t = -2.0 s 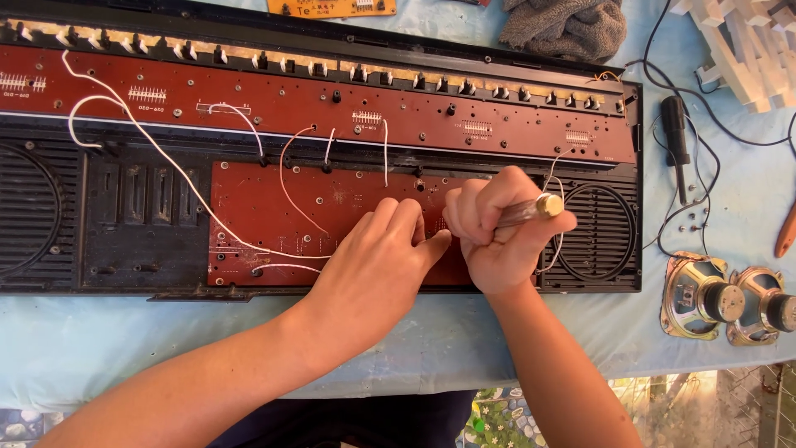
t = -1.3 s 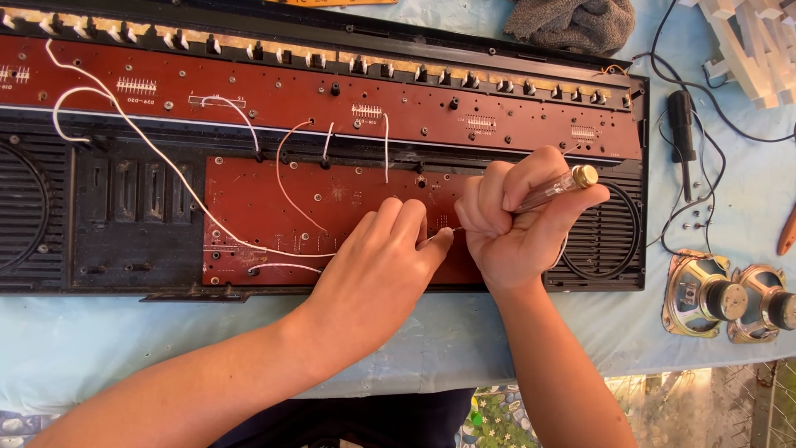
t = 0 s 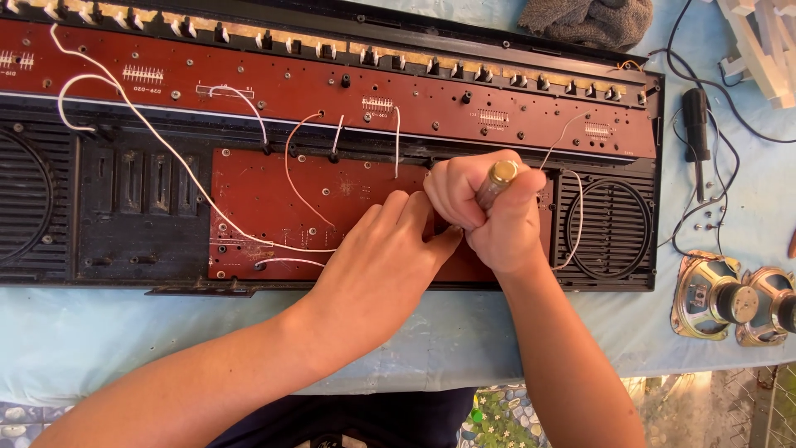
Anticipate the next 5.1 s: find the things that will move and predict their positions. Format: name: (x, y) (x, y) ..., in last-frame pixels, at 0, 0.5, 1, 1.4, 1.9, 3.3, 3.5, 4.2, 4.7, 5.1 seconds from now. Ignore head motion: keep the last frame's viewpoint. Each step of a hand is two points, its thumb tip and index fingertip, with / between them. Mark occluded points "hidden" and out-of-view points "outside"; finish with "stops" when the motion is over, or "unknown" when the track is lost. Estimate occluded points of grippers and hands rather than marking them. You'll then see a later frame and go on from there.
clear-handled tester screwdriver with brass cap: (490, 192) (517, 167) (489, 161) (477, 173) (483, 179) (489, 223) (489, 221) (480, 216) stops
left hand: (408, 250)/(438, 245) (406, 252)/(438, 247) (408, 250)/(430, 253) (415, 249)/(434, 243) (419, 246)/(437, 238) (370, 257)/(426, 249) (372, 256)/(428, 248) (388, 243)/(426, 248) (404, 244)/(439, 239) (399, 245)/(434, 245)
right hand: (537, 176)/(483, 221) (554, 162)/(487, 187) (513, 152)/(490, 137) (494, 167)/(470, 150) (509, 173)/(466, 155) (483, 228)/(496, 223) (481, 221)/(502, 225) stops

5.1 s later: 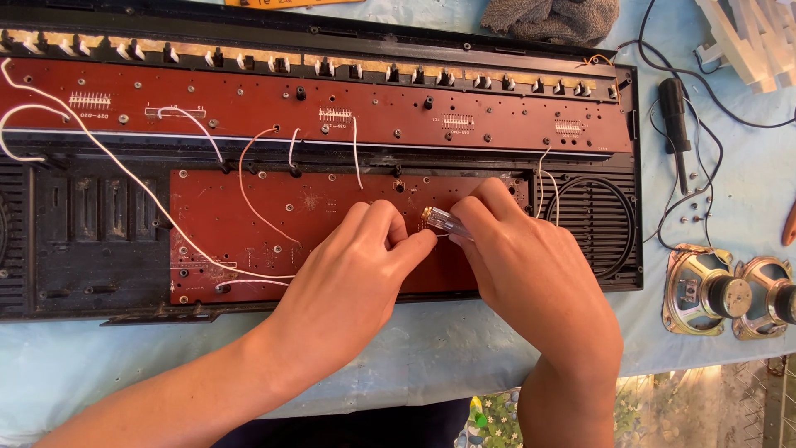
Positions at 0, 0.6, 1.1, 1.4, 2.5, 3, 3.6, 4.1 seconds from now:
clear-handled tester screwdriver with brass cap: (454, 228) (457, 227) (536, 204) (552, 199) (543, 217) (537, 221) stops
left hand: (370, 260)/(405, 258) (368, 252)/(403, 262) (398, 247)/(418, 242) (398, 247)/(420, 240) (398, 245)/(418, 240) (404, 244)/(415, 246) (403, 244)/(417, 243) (409, 241)/(417, 246)
right hand: (457, 230)/(473, 232) (459, 228)/(475, 230) (576, 197)/(509, 204) (621, 204)/(517, 215) (604, 231)/(515, 222) (595, 238)/(508, 226) stops

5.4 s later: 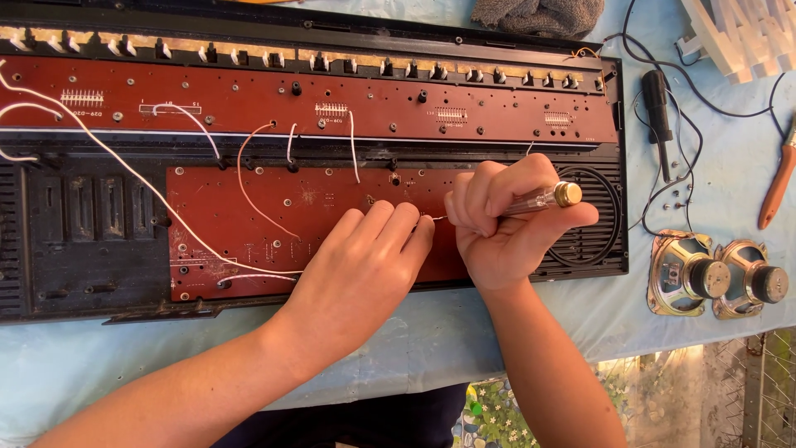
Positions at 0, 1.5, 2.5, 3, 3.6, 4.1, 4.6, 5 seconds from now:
clear-handled tester screwdriver with brass cap: (527, 203) (528, 207) (503, 227) (507, 192) (534, 203) (457, 246) (552, 206) (535, 198)
long white wire: (274, 271) (279, 272) (281, 268) (279, 262) stops
left hand: (414, 231)/(411, 235) (419, 233)/(414, 235) (393, 255)/(409, 252) (390, 256)/(426, 215) (390, 254)/(427, 214) (376, 259)/(400, 255) (389, 253)/(430, 220) (387, 253)/(429, 219)
right hand: (585, 216)/(497, 213) (584, 222)/(493, 216) (545, 231)/(477, 236) (546, 203)/(472, 213) (589, 213)/(498, 217) (499, 280)/(439, 256) (615, 223)/(510, 224) (592, 209)/(495, 217)

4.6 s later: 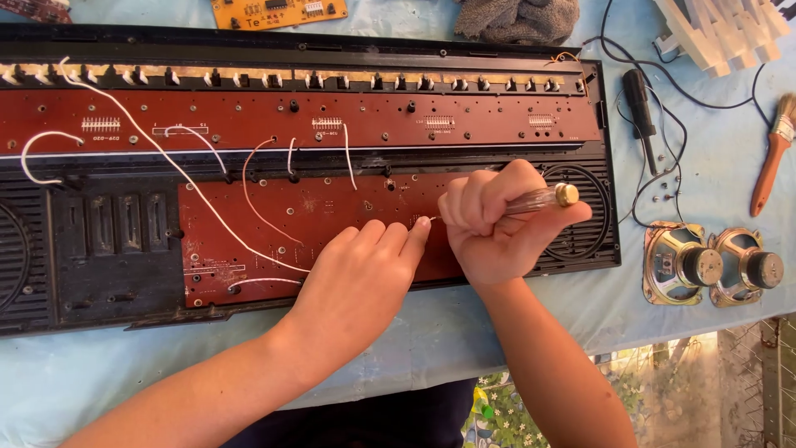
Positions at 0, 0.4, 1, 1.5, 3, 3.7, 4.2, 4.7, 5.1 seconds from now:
clear-handled tester screwdriver with brass cap: (526, 203) (513, 197) (405, 226) (430, 184) (444, 174) (494, 173) (475, 184) (470, 185) (465, 185)
left hand: (385, 257)/(421, 223) (384, 257)/(421, 223) (370, 268)/(395, 261) (375, 264)/(403, 252) (392, 259)/(420, 217) stops
right hand: (581, 214)/(491, 222) (563, 204)/(478, 217) (407, 247)/(411, 245) (457, 177)/(425, 219) (455, 161)/(461, 143) (496, 172)/(520, 166) (471, 176)/(507, 174) (472, 168)/(490, 159) (467, 165)/(486, 159)

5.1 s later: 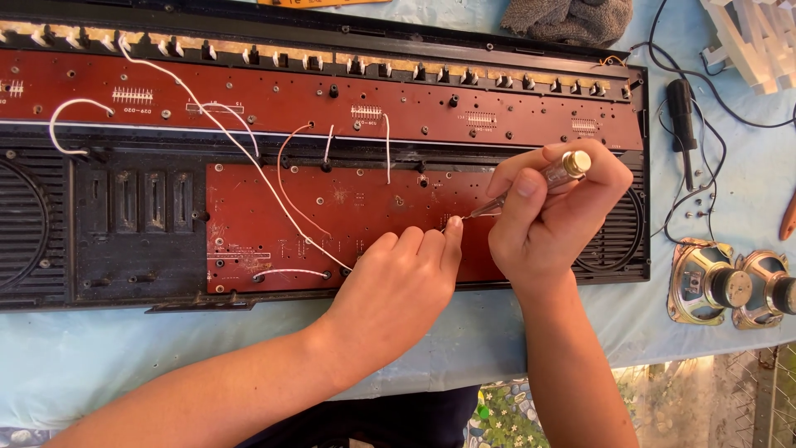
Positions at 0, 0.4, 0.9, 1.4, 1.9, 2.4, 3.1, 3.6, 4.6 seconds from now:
clear-handled tester screwdriver with brass cap: (525, 189) (503, 187) (520, 205) (523, 228) (539, 212) (542, 206) (520, 222) (526, 220) (488, 197)
right hand: (532, 168)/(550, 164) (505, 193)/(493, 180) (496, 206)/(551, 189) (516, 232)/(507, 212) (504, 215)/(497, 209) (509, 207)/(509, 203) (483, 221)/(484, 220) (497, 227)/(492, 222) (453, 217)/(481, 218)

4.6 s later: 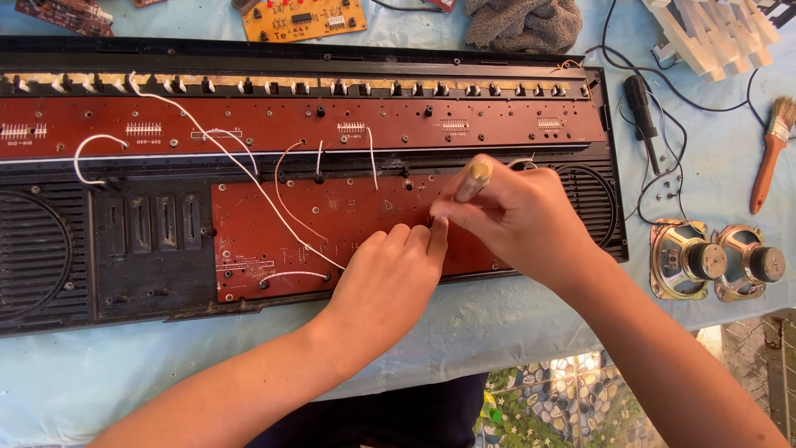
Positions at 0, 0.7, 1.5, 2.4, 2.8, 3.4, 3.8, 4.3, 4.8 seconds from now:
clear-handled tester screwdriver with brass cap: (466, 189) (515, 181) (452, 212) (476, 242) (480, 253) (471, 310) (504, 322) (513, 321) (522, 328)
long white wire: (320, 254) (319, 253) (309, 253) (290, 257) (295, 252) (314, 261) (309, 254) stops
left hand: (408, 263)/(436, 216) (401, 259)/(442, 215) (422, 244)/(425, 232) (432, 220)/(428, 229) (433, 231)/(432, 233) (445, 250)/(438, 262) (466, 253)/(463, 263) stops
right hand: (437, 210)/(461, 208) (486, 188)/(474, 185) (472, 208)/(473, 209) (456, 224)/(456, 227) (448, 237)/(455, 236) (459, 259)/(463, 248) (492, 261)/(490, 252) (491, 251)/(487, 248) (502, 272)/(493, 261)

